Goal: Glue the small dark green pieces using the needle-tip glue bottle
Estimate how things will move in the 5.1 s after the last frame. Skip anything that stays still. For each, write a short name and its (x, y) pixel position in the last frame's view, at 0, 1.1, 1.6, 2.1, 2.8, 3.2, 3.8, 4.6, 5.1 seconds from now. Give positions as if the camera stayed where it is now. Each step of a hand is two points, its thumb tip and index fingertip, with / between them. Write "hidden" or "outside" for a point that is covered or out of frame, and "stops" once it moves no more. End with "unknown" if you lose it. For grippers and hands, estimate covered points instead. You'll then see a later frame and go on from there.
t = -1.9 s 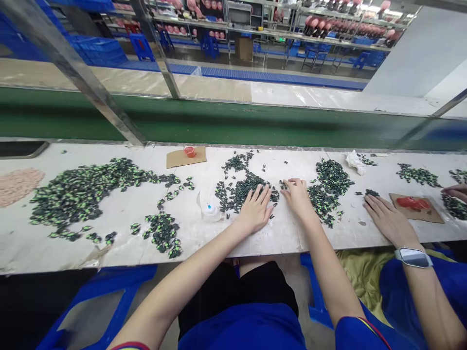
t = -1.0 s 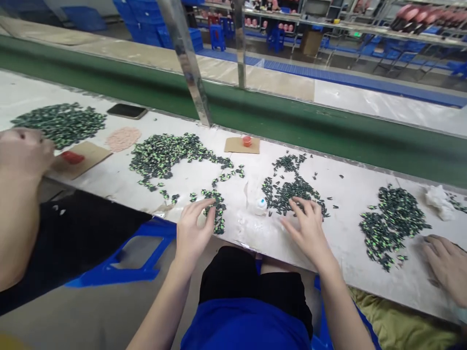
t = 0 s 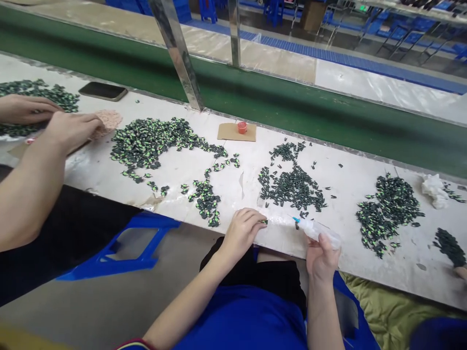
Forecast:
needle-tip glue bottle: (318, 232) (294, 231) (294, 230) (295, 231) (307, 225) (273, 212) (272, 210) (288, 222) (283, 223)
small black and lime-green piece: (264, 222) (264, 223) (264, 223) (264, 223) (264, 223) (263, 224) (260, 226) (255, 219) (255, 220)
left hand: (265, 224)/(268, 223) (266, 223)/(263, 223) (266, 223)/(262, 223) (265, 223)/(263, 223) (264, 225)/(262, 223) (262, 224)/(264, 225) (256, 226)/(261, 223) (252, 219)/(257, 219) (252, 219)/(256, 220)
right hand: (320, 231)/(314, 229) (291, 225)/(292, 238) (291, 224)/(291, 238) (291, 226)/(292, 240) (302, 226)/(304, 223) (261, 215)/(273, 199) (282, 225)/(293, 205) (292, 218)/(290, 226) (287, 217)/(286, 228)

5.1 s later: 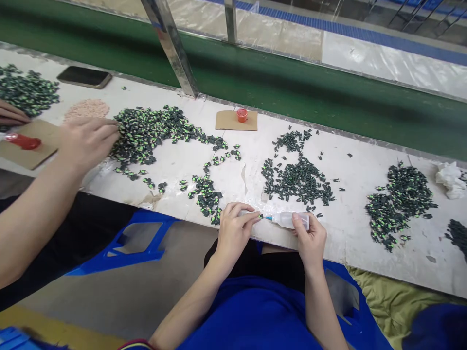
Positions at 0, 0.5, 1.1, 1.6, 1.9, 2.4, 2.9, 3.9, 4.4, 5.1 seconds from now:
needle-tip glue bottle: (290, 221) (293, 221) (272, 208) (271, 206) (271, 206) (271, 206) (271, 206) (271, 206) (271, 206) (314, 216)
small black and lime-green piece: (260, 216) (260, 215) (247, 213) (256, 226) (277, 232) (278, 232) (277, 237) (286, 245) hidden hidden
tiny dark green piece: hidden hidden hidden hidden (311, 220) (281, 230) (279, 236) (287, 245) hidden hidden
left hand: (256, 215)/(262, 216) (256, 215)/(262, 215) (244, 216)/(243, 215) (251, 229)/(254, 227) (270, 232)/(277, 232) (271, 232)/(284, 230) (270, 232)/(285, 237) (281, 244)/(293, 244) (214, 195)/(227, 195) (268, 216)/(270, 218)
right hand: (294, 214)/(293, 224) (299, 215)/(298, 227) (263, 216)/(277, 201) (318, 213)/(314, 217) (317, 224)/(307, 220) (284, 237)/(278, 232) (280, 240)/(277, 228) (288, 248)/(290, 254) (312, 212)/(328, 196) (306, 223)/(311, 217)

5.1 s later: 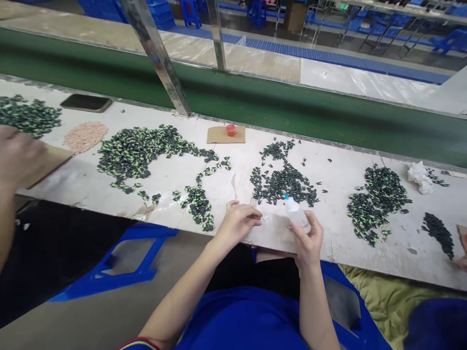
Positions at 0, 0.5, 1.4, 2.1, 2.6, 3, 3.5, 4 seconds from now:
needle-tip glue bottle: (296, 214) (292, 223) (286, 219) (286, 220) (303, 220) (267, 209) stops
small black and lime-green piece: (259, 217) (259, 219) (259, 220) (259, 220) (259, 220) (257, 221) (258, 226) (263, 229)
tiny dark green piece: hidden hidden hidden hidden hidden hidden (292, 220) (279, 232)
left hand: (257, 219)/(259, 220) (256, 222)/(259, 218) (256, 221)/(258, 219) (256, 221)/(257, 219) (256, 221)/(258, 220) (254, 222)/(259, 221) (251, 226)/(255, 227) (259, 230)/(266, 228)
right hand: (290, 221)/(295, 216) (290, 217)/(289, 223) (284, 216)/(283, 221) (284, 215)/(284, 222) (302, 220)/(301, 220) (259, 214)/(271, 202) (294, 221)/(294, 224) (279, 235)/(277, 231)

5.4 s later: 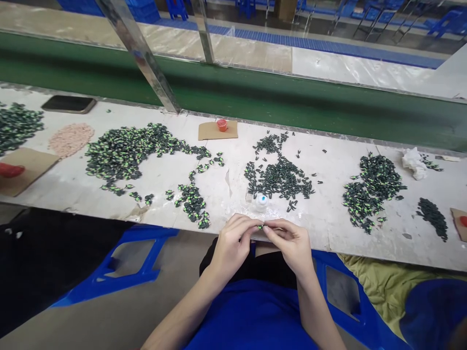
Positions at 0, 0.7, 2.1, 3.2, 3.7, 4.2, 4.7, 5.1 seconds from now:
needle-tip glue bottle: (262, 201) (262, 201) (262, 201) (305, 215) (285, 212) stops
left hand: (253, 225)/(265, 227) (262, 234)/(268, 226) (208, 221)/(212, 222) (251, 216)/(257, 218) (254, 216)/(255, 208) (254, 215)/(254, 204) stops
right hand: (264, 230)/(264, 224) (267, 236)/(274, 222) (265, 218)/(278, 194) (312, 210)/(301, 211) (282, 208)/(283, 213) stops

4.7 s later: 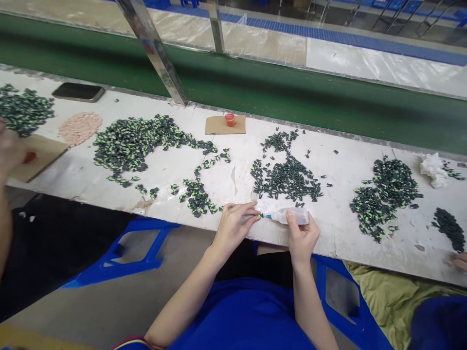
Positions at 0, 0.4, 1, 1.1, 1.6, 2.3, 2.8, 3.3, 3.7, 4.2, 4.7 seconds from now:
needle-tip glue bottle: (291, 216) (291, 215) (266, 206) stops
small black and lime-green piece: (260, 215) (261, 215) (248, 218) (240, 217) (256, 224) (270, 225) (275, 229) (276, 225) (276, 226) (274, 226) (273, 231)
tiny dark green piece: hidden hidden hidden hidden (299, 207) (287, 217) (285, 219) (280, 223) (277, 225) (275, 226) (274, 231)
left hand: (258, 217)/(259, 204) (258, 216)/(259, 204) (244, 217)/(249, 219) (235, 217)/(240, 218) (250, 226)/(255, 226) (264, 227)/(272, 219) (271, 231)/(279, 226) (271, 227)/(278, 223) (272, 229)/(279, 227) (271, 229)/(279, 226) (265, 229)/(277, 231)
right hand: (289, 211)/(289, 217) (288, 210)/(289, 215) (257, 212)/(273, 203) (256, 214)/(272, 199) (302, 201)/(302, 205) (300, 212)/(292, 208) (295, 220)/(290, 217) (283, 224)/(281, 226) (279, 223)/(278, 227) (277, 230)/(278, 232) (274, 236)/(278, 225)

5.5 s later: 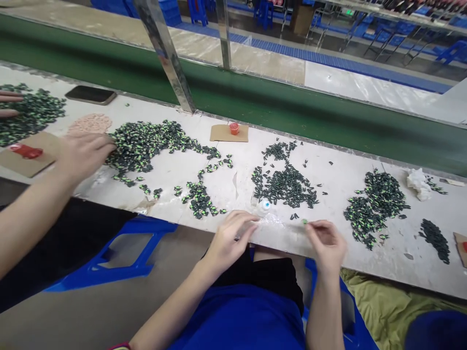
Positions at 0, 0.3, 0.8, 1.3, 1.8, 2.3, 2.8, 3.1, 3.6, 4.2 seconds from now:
needle-tip glue bottle: (265, 205) (265, 205) (274, 212) (296, 223) (285, 222) (284, 221) (284, 221) (287, 222) (318, 215) (319, 213)
left hand: (254, 226)/(260, 222) (221, 210)/(231, 211) (247, 218)/(251, 220) (252, 221)/(256, 218) stops
right hand: (307, 224)/(312, 227) (312, 215)/(321, 210) (262, 214)/(272, 210) (290, 220)/(288, 222) (280, 217)/(280, 220) (279, 216)/(280, 220) (278, 217)/(279, 221) (284, 218)/(284, 222) (307, 216)/(327, 218) (299, 218)/(296, 216)

